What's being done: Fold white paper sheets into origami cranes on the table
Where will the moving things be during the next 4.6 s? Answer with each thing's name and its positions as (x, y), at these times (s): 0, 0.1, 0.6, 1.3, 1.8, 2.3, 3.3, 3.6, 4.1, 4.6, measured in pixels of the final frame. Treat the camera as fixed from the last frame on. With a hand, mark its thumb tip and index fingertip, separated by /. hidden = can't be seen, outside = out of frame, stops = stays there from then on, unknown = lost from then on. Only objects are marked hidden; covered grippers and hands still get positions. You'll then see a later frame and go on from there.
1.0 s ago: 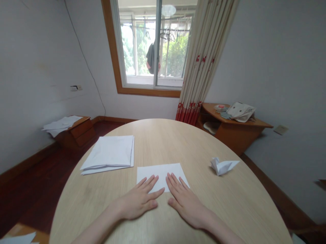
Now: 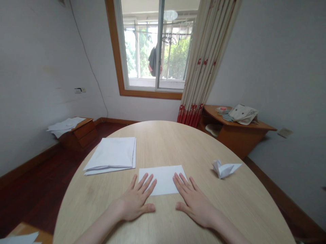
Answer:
white origami paper sheet: (164, 180) (163, 179) (163, 180) (163, 178) (164, 176) (164, 177) (164, 191) (164, 193) (165, 193) (166, 192)
left hand: (157, 207)/(158, 181) (156, 205)/(158, 182) (149, 196)/(156, 176) (154, 194)/(153, 164) (155, 192)/(155, 163) (148, 177)/(152, 164) (158, 186)/(162, 191) (162, 200)/(164, 199) (160, 206)/(164, 201) (156, 194)/(159, 193)
right hand: (173, 202)/(172, 177) (175, 202)/(173, 177) (177, 201)/(176, 176) (178, 186)/(179, 167) (185, 178)/(189, 162) (197, 170)/(195, 159) (178, 202)/(172, 186) (176, 207)/(169, 183) (177, 193)/(170, 183) (180, 192)/(173, 189)

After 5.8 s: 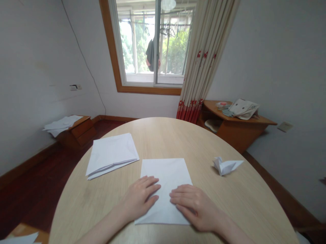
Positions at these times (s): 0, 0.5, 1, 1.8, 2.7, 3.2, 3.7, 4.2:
white origami paper sheet: (165, 188) (166, 190) (167, 190) (168, 189) (168, 183) stops
left hand: (156, 196)/(162, 188) (160, 234)/(167, 189) (142, 217)/(163, 207) (157, 208)/(160, 193) (151, 179)/(151, 177) (148, 173)/(144, 168) (148, 173)/(145, 167) (147, 172)/(147, 168)
right hand: (179, 207)/(168, 205) (177, 207)/(168, 185) (177, 208)/(169, 186) (179, 201)/(171, 188) (205, 169)/(183, 181) (193, 172)/(186, 167) (188, 174)/(184, 169) (191, 174)/(187, 171)

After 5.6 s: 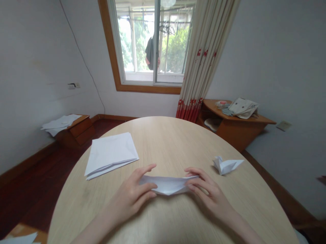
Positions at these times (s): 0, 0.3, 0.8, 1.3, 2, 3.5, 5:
white origami paper sheet: (168, 185) (167, 186) (167, 187) (167, 188) (168, 185) (166, 184) (167, 171)
left hand: (152, 190)/(157, 189) (156, 192)/(160, 181) (156, 196)/(164, 186) (140, 198)/(161, 185) (152, 181)/(155, 183) (158, 189)/(154, 174) (157, 176)/(163, 170)
right hand: (190, 184)/(185, 188) (190, 186)/(181, 180) (186, 189)/(176, 181) (193, 189)/(177, 179) (187, 182)/(184, 182) (178, 191)/(181, 197) (171, 177)/(176, 162)

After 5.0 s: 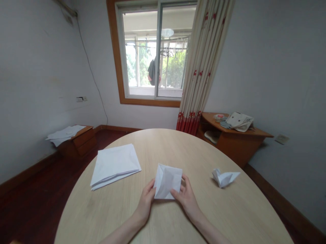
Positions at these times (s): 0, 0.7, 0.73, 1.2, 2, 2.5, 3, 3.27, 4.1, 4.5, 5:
white origami paper sheet: (168, 182) (165, 192) (166, 192) (171, 203) (171, 202) (170, 204) (169, 204) (169, 200) stops
left hand: (160, 186)/(165, 181) (161, 184)/(157, 184) (162, 185)/(157, 186) (168, 203)/(164, 190) (161, 191)/(159, 198) (160, 195)/(167, 190) (160, 202)/(167, 190) (164, 202)/(167, 187) (169, 219)/(166, 187) (171, 227)/(168, 186) (169, 213)/(168, 189)
right hand: (172, 188)/(177, 173) (172, 190)/(177, 175) (172, 189)/(179, 174) (173, 185)/(178, 174) (173, 187)/(174, 192) (175, 191)/(167, 188) (173, 201)/(165, 188) (170, 196)/(164, 184) (171, 202)/(167, 184) (172, 200)/(166, 185) (172, 199)/(167, 185)

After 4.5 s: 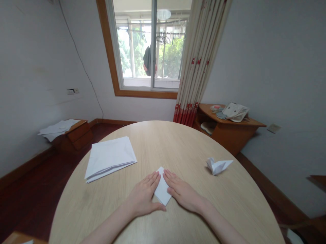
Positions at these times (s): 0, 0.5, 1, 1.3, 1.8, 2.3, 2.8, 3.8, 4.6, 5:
white origami paper sheet: (163, 187) (163, 187) (163, 190) (163, 194) (163, 193) (163, 193) (166, 193) (166, 188) (162, 191) (163, 190)
left hand: (165, 212)/(162, 176) (164, 199)/(163, 178) (152, 187)/(162, 176) (154, 185)/(161, 176) (154, 181)/(158, 172) (152, 179)/(155, 169) (159, 195)/(167, 190) (178, 218)/(166, 189) (163, 195)/(163, 191) (162, 194)/(160, 195)
right hand: (167, 188)/(161, 175) (166, 187)/(161, 175) (170, 190)/(162, 175) (172, 186)/(162, 177) (169, 182)/(164, 176) (170, 179)/(166, 173) (171, 178)/(165, 172) (175, 179)/(165, 170) (164, 189)/(160, 188) (171, 186)/(166, 190)

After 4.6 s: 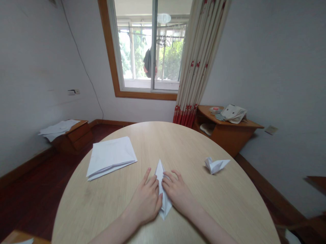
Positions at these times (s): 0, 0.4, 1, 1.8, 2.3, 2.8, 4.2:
left hand: (163, 192)/(162, 189) (162, 192)/(159, 193) (175, 215)/(159, 188) (159, 190)/(163, 185) (158, 184)/(157, 185) (159, 186)/(156, 184) (153, 183)/(160, 184)
right hand: (164, 187)/(160, 186) (170, 184)/(165, 188) (171, 184)/(167, 187) (174, 196)/(171, 196) (173, 193)/(169, 195) (167, 186)/(168, 191) (172, 180)/(171, 181)

